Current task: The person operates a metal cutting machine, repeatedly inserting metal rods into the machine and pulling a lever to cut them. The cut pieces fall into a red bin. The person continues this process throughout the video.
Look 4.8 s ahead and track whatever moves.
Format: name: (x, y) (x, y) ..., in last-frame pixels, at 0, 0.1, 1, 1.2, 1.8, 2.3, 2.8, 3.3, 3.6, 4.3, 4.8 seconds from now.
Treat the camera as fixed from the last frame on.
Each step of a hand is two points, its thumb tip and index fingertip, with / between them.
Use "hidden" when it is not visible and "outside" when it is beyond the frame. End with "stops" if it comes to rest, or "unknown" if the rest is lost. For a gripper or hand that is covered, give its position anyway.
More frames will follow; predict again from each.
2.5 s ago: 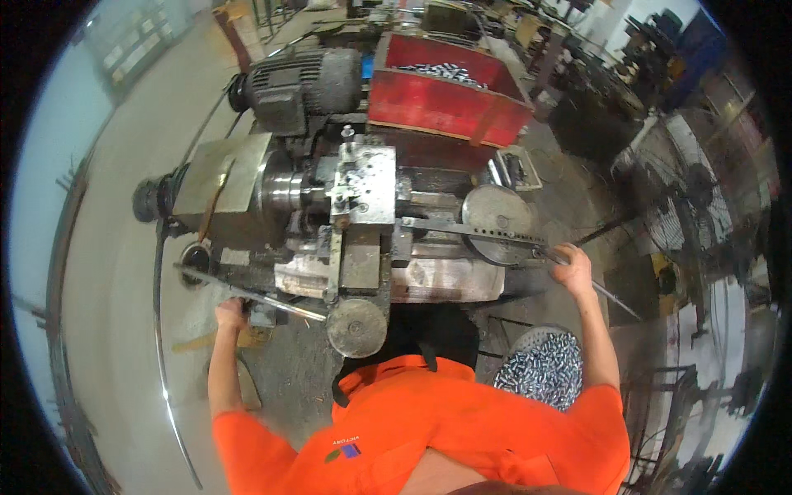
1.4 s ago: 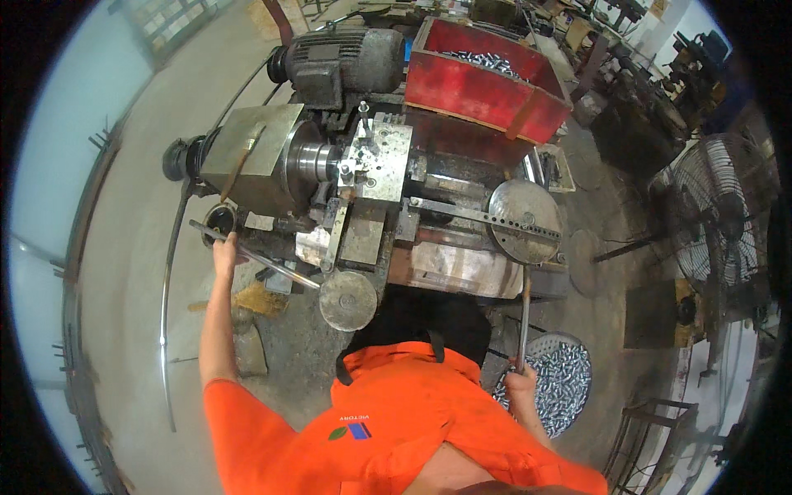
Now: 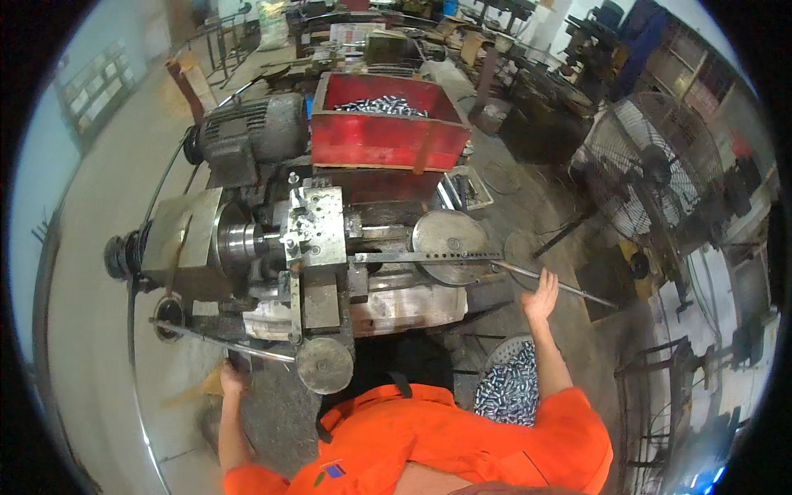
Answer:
long curved steel clamp lever: (134, 371) (134, 371) (123, 395) (122, 400) (146, 421) (161, 416) (158, 382) (150, 391) (145, 376) (149, 374) (175, 426)
small cylindrical metal workpiece: (272, 236) (272, 236) (298, 229) (292, 226) (292, 221) (305, 218) hidden hidden hidden hidden hidden
left hand: (240, 365)/(232, 361) (242, 377)/(241, 377) (135, 405)/(134, 409) (135, 407)/(133, 408) (171, 415)/(169, 417) (190, 413)/(182, 417) (175, 392)/(173, 392) (157, 400)/(154, 393) (155, 389)/(153, 385) (161, 388)/(160, 388) (228, 345)/(224, 329)
right hand: (525, 295)/(545, 270) (522, 294)/(536, 268) (284, 248)/(277, 236) (279, 249)/(277, 242) (280, 247)/(280, 241) (293, 240)/(294, 234) (398, 145)/(390, 124) (515, 280)/(510, 261) (527, 352)/(528, 349) (510, 357)/(512, 354) (475, 351)/(467, 336)

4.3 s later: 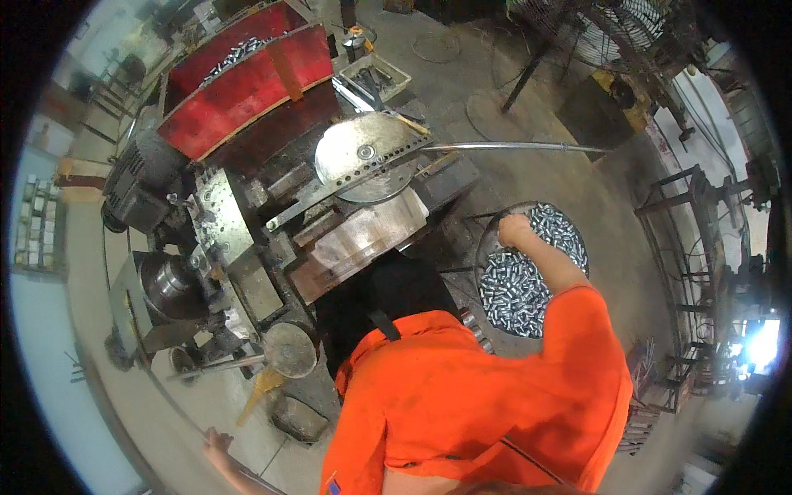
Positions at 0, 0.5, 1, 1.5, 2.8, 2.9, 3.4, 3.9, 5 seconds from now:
long curved steel clamp lever: (196, 427) (222, 462) (222, 462) (222, 462) (208, 453) (219, 450) (193, 451) stops
steel feed lever with large disc: (517, 146) (517, 146) (517, 146) (517, 146) (517, 146) (517, 146) (517, 146) (517, 146) (480, 226)
small cylindrical metal workpiece: hidden (430, 237) (270, 298) (218, 293) (198, 256) (199, 256) (201, 252) (197, 258) (197, 258)
left hand: (212, 429)/(214, 429) (207, 381)/(201, 367) (253, 305)/(283, 308) (209, 343)/(213, 335) (229, 462)/(227, 462) (243, 450)/(242, 452) (216, 469)/(206, 465) (247, 374)/(244, 379) (196, 360)/(198, 357)
right hand: (506, 236)/(508, 230) (447, 259)/(432, 244) (309, 327)/(277, 316) (247, 305)/(227, 303) (205, 267)/(200, 262) (204, 267)/(198, 262) (207, 261)/(200, 262) (267, 231)/(236, 221) (507, 257)/(507, 251)

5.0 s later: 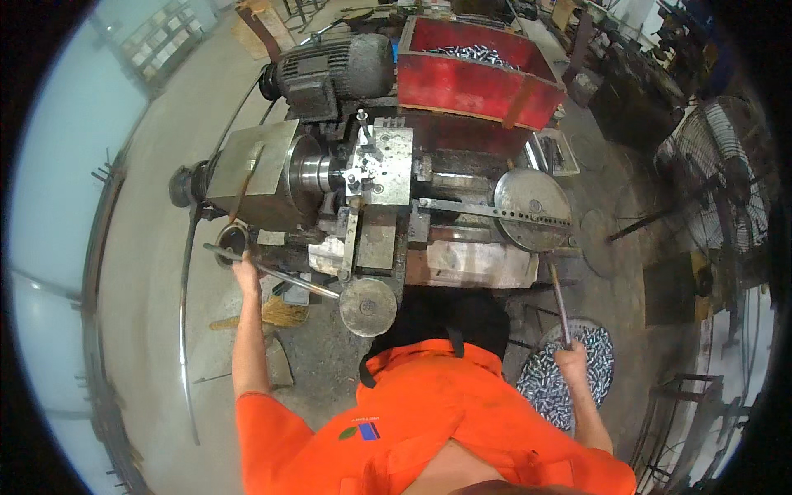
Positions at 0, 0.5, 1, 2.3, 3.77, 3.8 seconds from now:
steel feed lever with large disc: (563, 316) (542, 320) (612, 279) stops
left hand: (247, 249)/(249, 248) (244, 249)/(248, 253) (248, 246)/(258, 252) (216, 291)/(209, 280) (273, 264)/(268, 253) (288, 259)/(284, 249)
right hand: (559, 354)/(561, 349) (534, 361)/(531, 351) (616, 290)/(626, 272) (372, 192)/(361, 174) (520, 121)/(514, 93) (534, 135)/(528, 109)

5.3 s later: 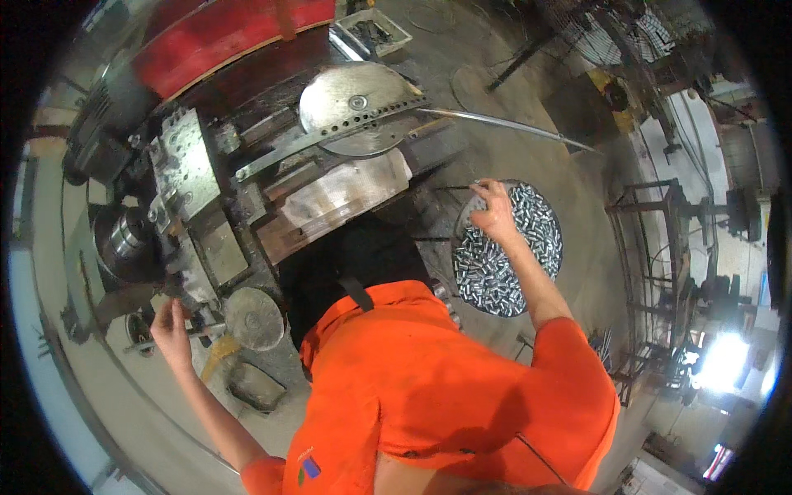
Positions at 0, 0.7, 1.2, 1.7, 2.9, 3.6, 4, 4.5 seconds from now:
steel feed lever with large disc: (514, 125) (514, 125) (514, 125) (514, 125) (514, 125) (516, 124) (497, 164) (450, 215)
small cylindrical metal workpiece: (474, 187) (230, 273) (201, 278) (149, 211) stops
left hand: (175, 301)/(176, 298) (223, 263)/(254, 266) (195, 264)/(233, 275) (132, 367)/(127, 352) (150, 410)/(138, 409) (186, 340)/(179, 339) (152, 324)/(158, 323) (152, 325)/(155, 323)
right hand: (476, 212)/(474, 186) (295, 290)/(241, 277) (254, 286)/(223, 283) (173, 218)/(166, 208) (184, 211)/(161, 208) (521, 137)/(521, 119) (521, 188)/(527, 183) (467, 265)/(456, 262)

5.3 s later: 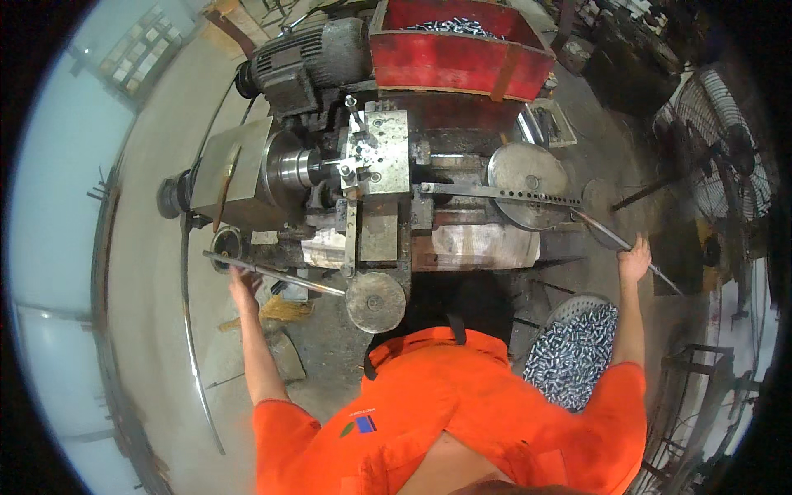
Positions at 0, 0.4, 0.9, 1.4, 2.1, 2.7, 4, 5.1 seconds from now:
long curved steel clamp lever: (188, 332) (188, 332) (188, 332) (192, 348) (221, 333) (215, 329) (192, 332) (219, 367)
left hand: (236, 266)/(245, 265) (302, 283)/(296, 290) (298, 301)/(290, 293) (184, 315)/(176, 317) (222, 328)/(224, 347) (225, 332)/(213, 342) (202, 313)/(202, 312) (408, 251)/(433, 267)
right hand: (627, 252)/(639, 236) (623, 254)/(634, 243) (597, 256)/(618, 233) (352, 164)/(341, 156) (335, 176)/(338, 167) (421, 118)/(399, 80) (576, 320)/(582, 316) (448, 307)/(422, 280)

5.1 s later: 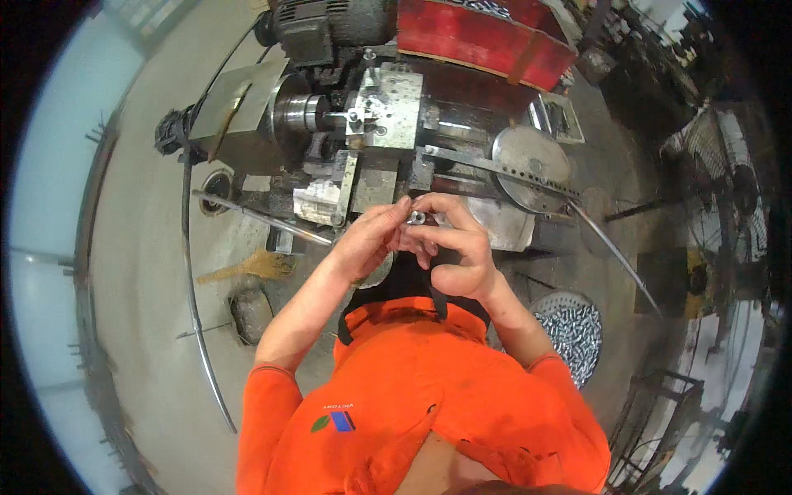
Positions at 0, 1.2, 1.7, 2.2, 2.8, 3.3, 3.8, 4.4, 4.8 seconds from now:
long curved steel clamp lever: (191, 297) (195, 294) (173, 281) (165, 277) stops
steel feed lever with large disc: (615, 254) (615, 254) (615, 254) (615, 254) (617, 254) (565, 290) (536, 289) (614, 259) (613, 255)
small cylindrical metal workpiece: (416, 218) (338, 112) stops
left hand: (405, 202)/(428, 224) (201, 308)/(200, 309) (175, 306)/(170, 306) (178, 255)/(171, 250) (258, 236)/(251, 226) (228, 195)/(231, 196) (228, 194)/(230, 195) (235, 192)/(243, 203) (280, 237)/(266, 243)
right hand: (438, 267)/(416, 233) (347, 126)/(344, 121) (346, 127)/(350, 122) (398, 137)/(381, 110) (614, 269)/(621, 250) (559, 333)/(564, 324) (519, 339)/(521, 324) (619, 271)/(636, 253) (605, 266)/(626, 250)

